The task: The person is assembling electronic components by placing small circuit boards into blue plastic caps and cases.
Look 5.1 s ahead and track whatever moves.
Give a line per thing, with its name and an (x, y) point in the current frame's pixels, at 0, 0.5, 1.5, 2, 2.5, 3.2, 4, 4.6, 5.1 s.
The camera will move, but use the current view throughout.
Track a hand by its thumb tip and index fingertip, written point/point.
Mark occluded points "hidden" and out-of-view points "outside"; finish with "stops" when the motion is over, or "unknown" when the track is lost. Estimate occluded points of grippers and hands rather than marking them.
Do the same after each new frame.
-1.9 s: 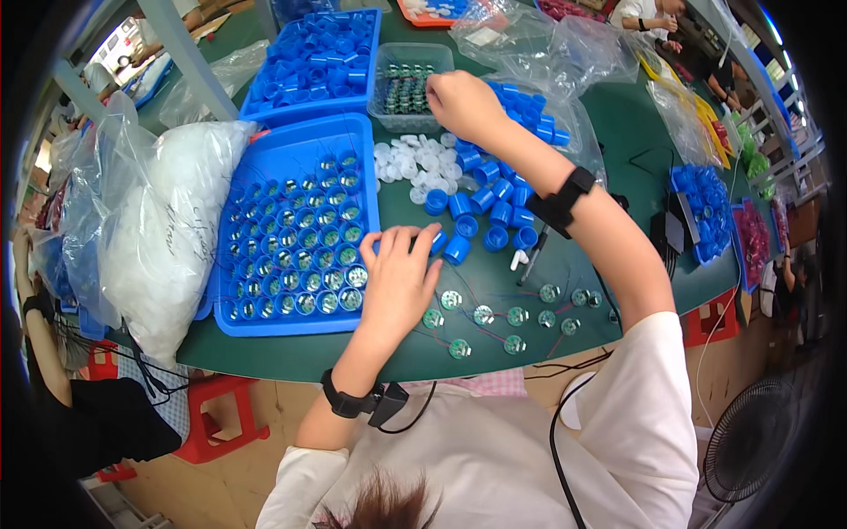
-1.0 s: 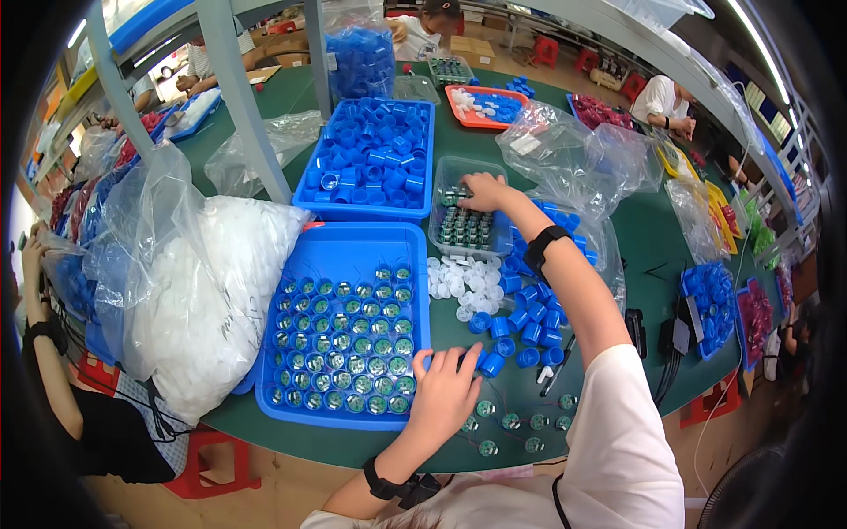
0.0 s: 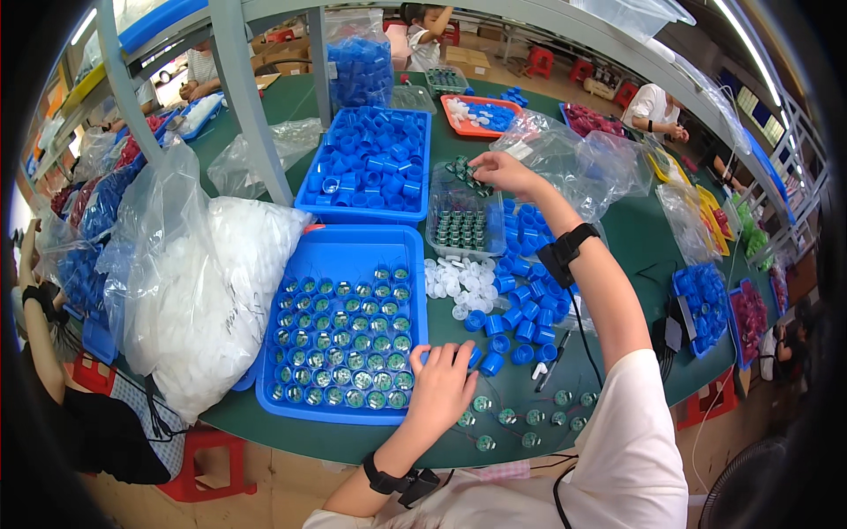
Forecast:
strip of green circuit boards: (471, 176) (497, 160) (659, 393) (662, 422) (651, 427) (612, 452) (595, 456) (606, 479) (582, 500)
small white plastic cap: hidden hidden hidden hidden (468, 269) (554, 465) (544, 480) (544, 469) (560, 493)
left hand: (473, 373)/(472, 347) (470, 368)/(472, 347) (465, 379)/(465, 349) (460, 280)/(471, 263) (465, 281)/(469, 265) (551, 489)/(560, 450) (535, 489)/(532, 473) (534, 479)/(539, 456) (531, 496)/(563, 478)
right hand: (476, 174)/(469, 167) (498, 167)/(494, 157) (678, 376)/(651, 379) (682, 412)/(654, 407) (668, 423)/(644, 415) (600, 466)/(610, 435) (579, 476)/(589, 458) (585, 504)/(596, 463) (582, 501)/(591, 485)

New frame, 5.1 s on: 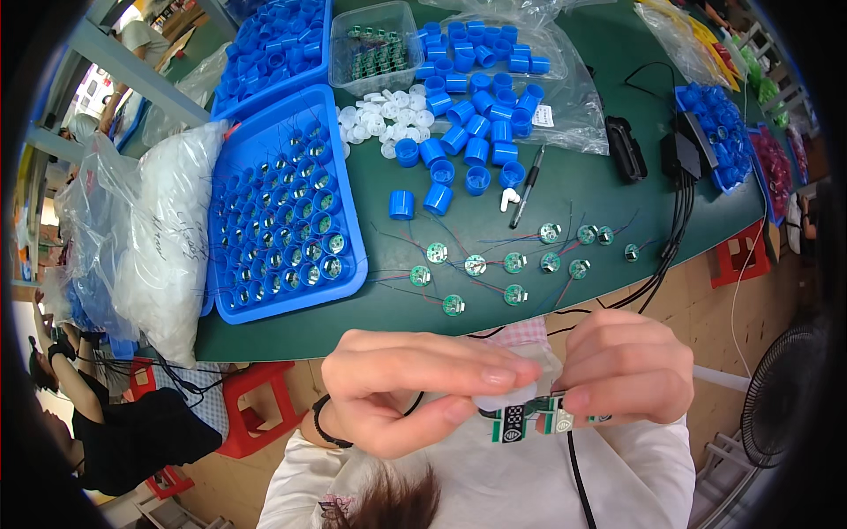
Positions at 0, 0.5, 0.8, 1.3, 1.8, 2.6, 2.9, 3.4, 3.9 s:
strip of green circuit boards: (551, 414) (551, 422) (555, 432) (560, 425) (561, 422) (668, 296) (666, 306) (656, 304) (618, 324)
small white plastic cap: (507, 397) (517, 414) (517, 437) (526, 433) (528, 434) hidden hidden hidden hidden
left hand: (464, 396)/(499, 372) (470, 410)/(507, 398) (472, 424)/(503, 418) (492, 426)/(494, 431) (490, 453)/(495, 434) (396, 257)/(393, 242) (387, 238)/(385, 218) (391, 154)/(383, 132) (398, 213)/(412, 175)
right hand: (557, 411)/(560, 388) (561, 418)/(571, 422) (557, 430)/(571, 436) (563, 424)/(576, 427) (561, 422)/(569, 420) (629, 292)/(659, 253) (631, 295)/(662, 263) (622, 291)/(642, 256) (582, 324)/(584, 283)

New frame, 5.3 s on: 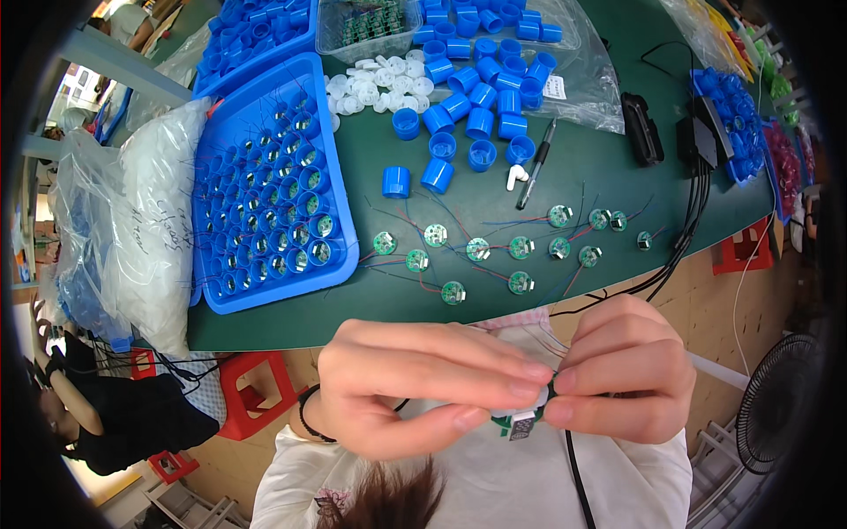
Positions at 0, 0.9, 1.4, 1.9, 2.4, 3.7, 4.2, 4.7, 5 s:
strip of green circuit boards: (549, 407) (560, 419) (554, 427) (548, 432) (566, 430) (631, 363) (725, 314) (629, 356) (601, 385)
round green circuit board with wires: hidden hidden hidden hidden hidden (602, 374) (601, 360) (581, 367) (547, 394)
small white plastic cap: (529, 403) (525, 418) (532, 423) (527, 432) (523, 440) (611, 354) (593, 352) (571, 362) (538, 388)
left hand: (473, 410)/(511, 389) (490, 441)/(512, 406) (493, 437)/(523, 408) (484, 445)/(509, 427) (482, 456)/(512, 430) (591, 357)/(615, 358) (560, 356)/(588, 340) (556, 384)/(570, 363) (520, 421)/(525, 397)
right hand: (550, 406)/(546, 406) (549, 410)/(559, 388) (550, 424)/(568, 421) (539, 429)/(556, 424) (549, 429)/(556, 412) (614, 339)/(638, 331) (722, 312)/(730, 287) (583, 366)/(594, 335) (562, 380)/(563, 365)

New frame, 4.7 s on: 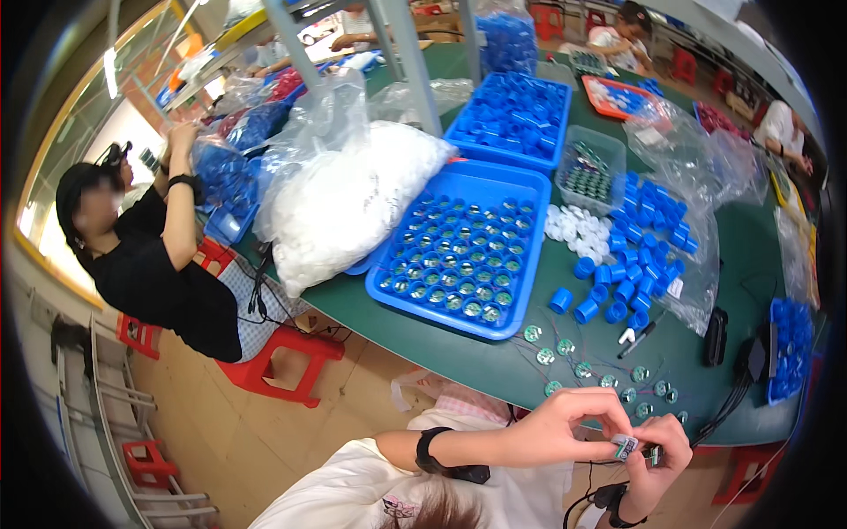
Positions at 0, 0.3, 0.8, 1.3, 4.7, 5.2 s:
strip of green circuit boards: (652, 454) (631, 464) (554, 483) (545, 445) hidden hidden
round green circuit board with wires: (625, 447) (597, 457) (503, 478) (486, 449) hidden hidden
small white plastic cap: (621, 442) (597, 448) hidden hidden hidden hidden
left hand: (608, 450)/(624, 435) (579, 463)/(594, 443) (498, 473)/(506, 457) (488, 444)/(485, 433) (516, 423)/(511, 407) (552, 465)/(558, 457)
right hand: (624, 450)/(637, 436) (608, 454)/(615, 443) (535, 465)/(528, 461) (520, 435)/(517, 427) (535, 415)/(532, 408) (578, 459)/(580, 450)

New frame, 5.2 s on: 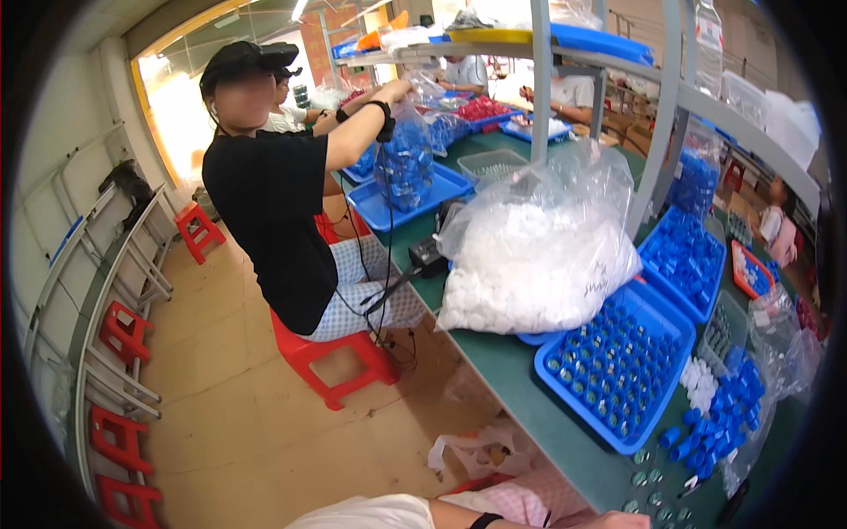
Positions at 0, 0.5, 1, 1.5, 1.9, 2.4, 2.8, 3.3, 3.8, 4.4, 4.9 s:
strip of green circuit boards: hidden hidden outside (708, 514) (732, 474) hidden hidden hidden hidden hidden hidden
round green circuit board with wires: hidden hidden outside (704, 510) stops
left hand: outside outside outside (595, 488)/(598, 480) (594, 483)/(594, 481) (600, 478)/(595, 479) (605, 480)/(597, 480) (603, 478)/(595, 480) (607, 473)/(594, 481) (622, 492)/(616, 485) (610, 494)/(608, 490)

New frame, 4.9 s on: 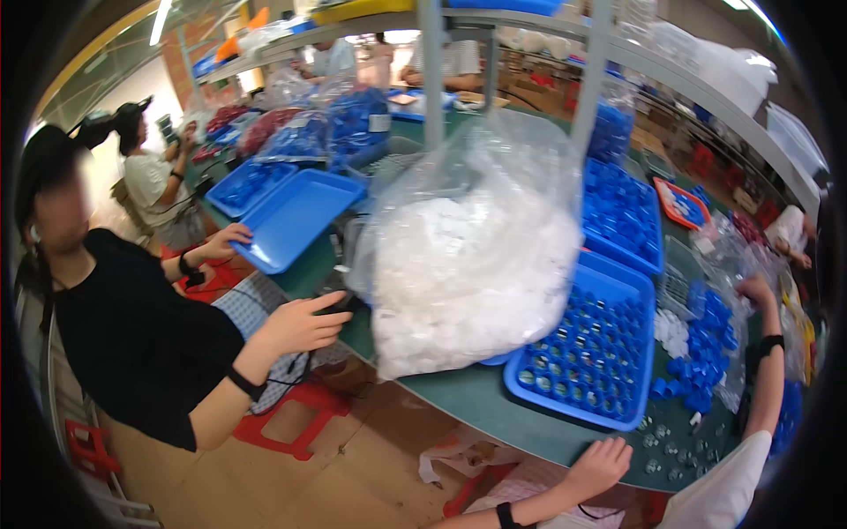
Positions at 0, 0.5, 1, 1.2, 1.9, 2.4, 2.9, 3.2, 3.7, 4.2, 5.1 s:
strip of green circuit boards: hidden hidden hidden hidden hidden hidden (704, 459) (700, 484) (687, 498) (682, 510) (675, 513)
small white plastic cap: hidden hidden hidden hidden hidden (681, 341) (677, 436) (680, 454) (684, 489) (687, 498) (681, 501)
left hand: (623, 457)/(619, 455) (609, 451)/(605, 452) (602, 453)/(601, 453) (604, 452)/(603, 451) (604, 447)/(603, 447) (616, 452)/(615, 453) (673, 443)/(672, 427) (676, 459)/(676, 441) (672, 497)/(688, 480) (671, 506)/(689, 492) (666, 506)/(684, 493)
right hand: (709, 280)/(708, 272) (685, 302)/(689, 311) (687, 311)/(691, 313) (685, 311)/(689, 314) (674, 345)/(680, 340) (679, 351)/(684, 330) (677, 474)/(702, 437) (690, 493)/(707, 475) (681, 508)/(697, 492) (683, 512)/(693, 504) (672, 514)/(687, 507)

